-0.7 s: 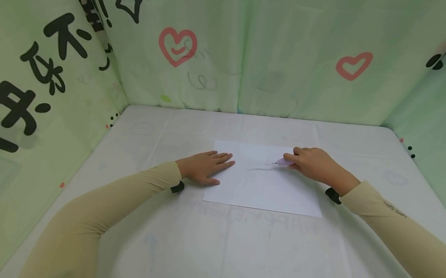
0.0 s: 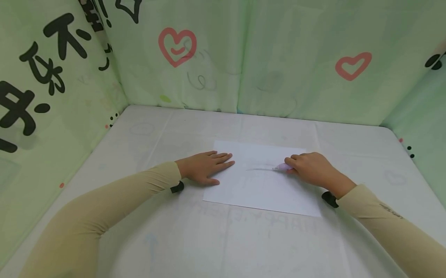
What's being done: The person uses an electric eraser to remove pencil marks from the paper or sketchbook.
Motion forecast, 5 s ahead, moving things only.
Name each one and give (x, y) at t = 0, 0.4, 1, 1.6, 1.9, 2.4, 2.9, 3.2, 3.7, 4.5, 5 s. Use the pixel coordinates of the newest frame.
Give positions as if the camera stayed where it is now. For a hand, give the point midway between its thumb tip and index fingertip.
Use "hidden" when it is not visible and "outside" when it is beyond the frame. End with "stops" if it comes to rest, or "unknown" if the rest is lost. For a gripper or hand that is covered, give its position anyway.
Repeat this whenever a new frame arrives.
right hand: (294, 169) (293, 170) (293, 171) (292, 171) (292, 171) (291, 171) (292, 170) (292, 167) (293, 161) (288, 162) (286, 165)

